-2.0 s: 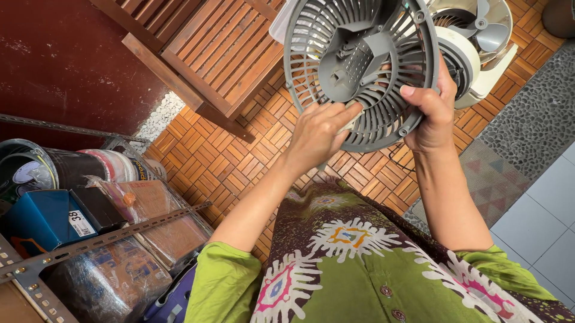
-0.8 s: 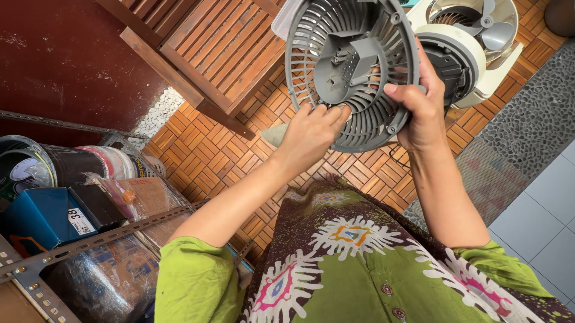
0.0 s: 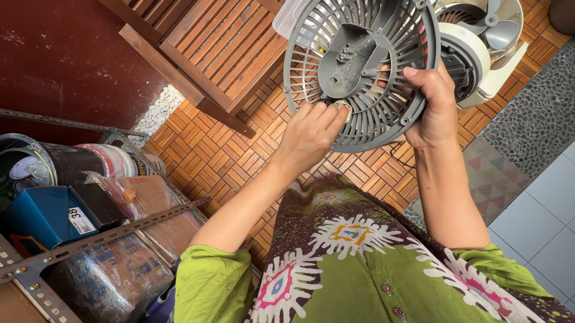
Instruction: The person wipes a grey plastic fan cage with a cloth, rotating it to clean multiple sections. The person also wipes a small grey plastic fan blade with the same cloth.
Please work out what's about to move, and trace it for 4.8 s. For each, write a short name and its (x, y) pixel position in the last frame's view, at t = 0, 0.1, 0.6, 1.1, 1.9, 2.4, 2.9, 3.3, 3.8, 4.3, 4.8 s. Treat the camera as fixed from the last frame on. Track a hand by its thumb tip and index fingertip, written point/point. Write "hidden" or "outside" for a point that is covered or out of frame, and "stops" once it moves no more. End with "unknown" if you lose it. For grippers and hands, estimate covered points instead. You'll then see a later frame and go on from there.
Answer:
grey plastic fan cage: (358, 63) (356, 65) (362, 64) (351, 71) (347, 69) (353, 63) (351, 65) (342, 81) (346, 76) (340, 77) (387, 41)
pale grey-green cloth: (342, 109) (343, 109) (335, 110) (335, 110) (311, 162) (328, 106) (331, 107) (299, 171) (313, 157) (321, 121) (319, 100)
left hand: (332, 128)/(344, 106) (330, 130)/(342, 105) (324, 127)/(335, 106) (319, 129)/(336, 105) (326, 130)/(340, 114) (321, 124)/(333, 103) (317, 128)/(337, 105) (317, 133)/(327, 124) (315, 132)/(331, 110) (311, 132)/(332, 111) (317, 99)/(325, 76)
right hand: (416, 71)/(404, 47) (411, 74)/(400, 45) (423, 63)/(402, 61) (399, 66)/(387, 47) (401, 58)/(385, 48) (416, 46)/(393, 47) (401, 62)/(387, 38) (403, 57)/(378, 57) (395, 55)/(377, 51) (390, 58)/(375, 49) (477, 36)/(462, 25)

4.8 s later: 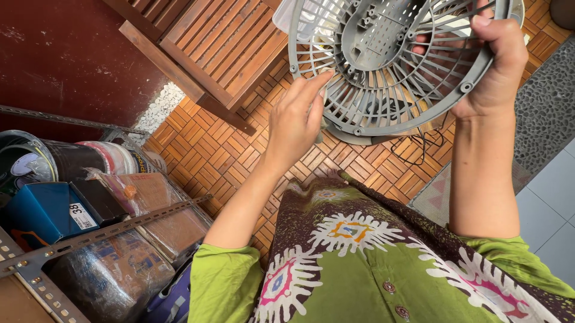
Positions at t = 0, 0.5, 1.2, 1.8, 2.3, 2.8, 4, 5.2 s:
grey plastic fan cage: (392, 34) (405, 45) (385, 45) (370, 49) (350, 66) (365, 56) (361, 63) (358, 62)
pale grey-green cloth: (323, 94) (332, 129) (361, 113) (373, 92) (352, 164) (313, 157) (346, 154) (334, 139)
left hand: (320, 94)/(328, 70) (324, 93)/(319, 77) (364, 120)/(362, 105) (366, 114)/(377, 86) (363, 119)/(365, 101) (366, 117)/(374, 92) (361, 114)/(369, 101) (340, 120)/(346, 110)
right hand: (485, 27)/(470, 16) (542, 44)/(484, 9) (442, 99)/(446, 65) (414, 87)/(422, 46) (405, 89)/(403, 54) (417, 88)/(417, 50) (412, 80)/(406, 48) (411, 72)/(399, 47)

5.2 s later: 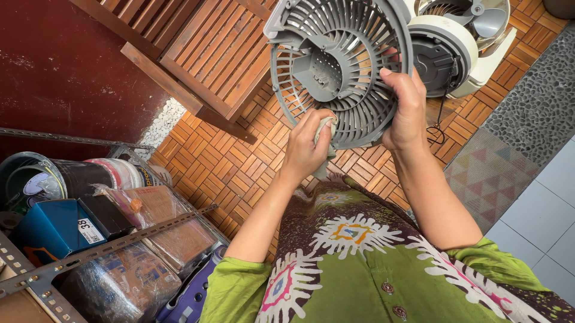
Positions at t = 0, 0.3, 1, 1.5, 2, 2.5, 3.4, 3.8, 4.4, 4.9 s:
grey plastic fan cage: (340, 66) (345, 60) (341, 68) (336, 70) (353, 64) (355, 60) (341, 82) (345, 74) (345, 77) (350, 69)
pale grey-green cloth: (324, 142) (340, 122) (327, 155) (333, 152) (316, 135) (291, 139) (272, 135) (271, 138) (285, 136) (274, 141)
left hand: (329, 122)/(334, 112) (338, 121)/(341, 101) (330, 127)/(344, 105) (326, 127)/(338, 105) (319, 112)/(322, 102) (332, 127)/(339, 104) (315, 129)/(325, 121) (315, 122)/(321, 107) (312, 127)/(314, 118) (317, 129)/(317, 109)
right hand: (391, 71)/(379, 48) (395, 68)/(385, 42) (386, 73)/(377, 48) (382, 74)/(372, 48) (411, 65)/(399, 61) (406, 69)/(394, 54) (397, 69)/(378, 67) (406, 67)/(384, 62) (406, 91)/(389, 67) (423, 83)/(398, 56)

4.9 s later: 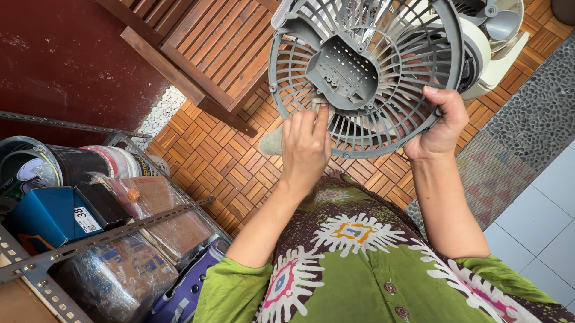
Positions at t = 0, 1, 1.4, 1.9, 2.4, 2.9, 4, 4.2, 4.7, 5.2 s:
grey plastic fan cage: (361, 68) (352, 81) (377, 61) (372, 69) (379, 64) (381, 60) (376, 69) (381, 78) (402, 61) (412, 56)
pale grey-green cloth: (280, 138) (309, 187) (318, 92) (320, 97) (342, 114) (323, 122) (295, 140) (334, 136) (314, 127) (316, 144)
left hand: (324, 127)/(325, 107) (318, 118)/(315, 114) (319, 111)/(319, 93) (323, 115)/(326, 100) (326, 114)/(331, 108) (328, 125)/(334, 109) (331, 113)/(332, 101) (328, 112)/(330, 104) (350, 122)/(355, 97) (359, 87)/(351, 41)
right hand: (436, 85)/(410, 58) (416, 96)/(399, 71) (446, 86)/(418, 62) (442, 97)/(425, 60) (439, 107)/(433, 64) (456, 88)/(433, 55) (440, 104)/(428, 66) (444, 104)/(430, 71) (463, 98)/(436, 68) (452, 106)/(435, 72)

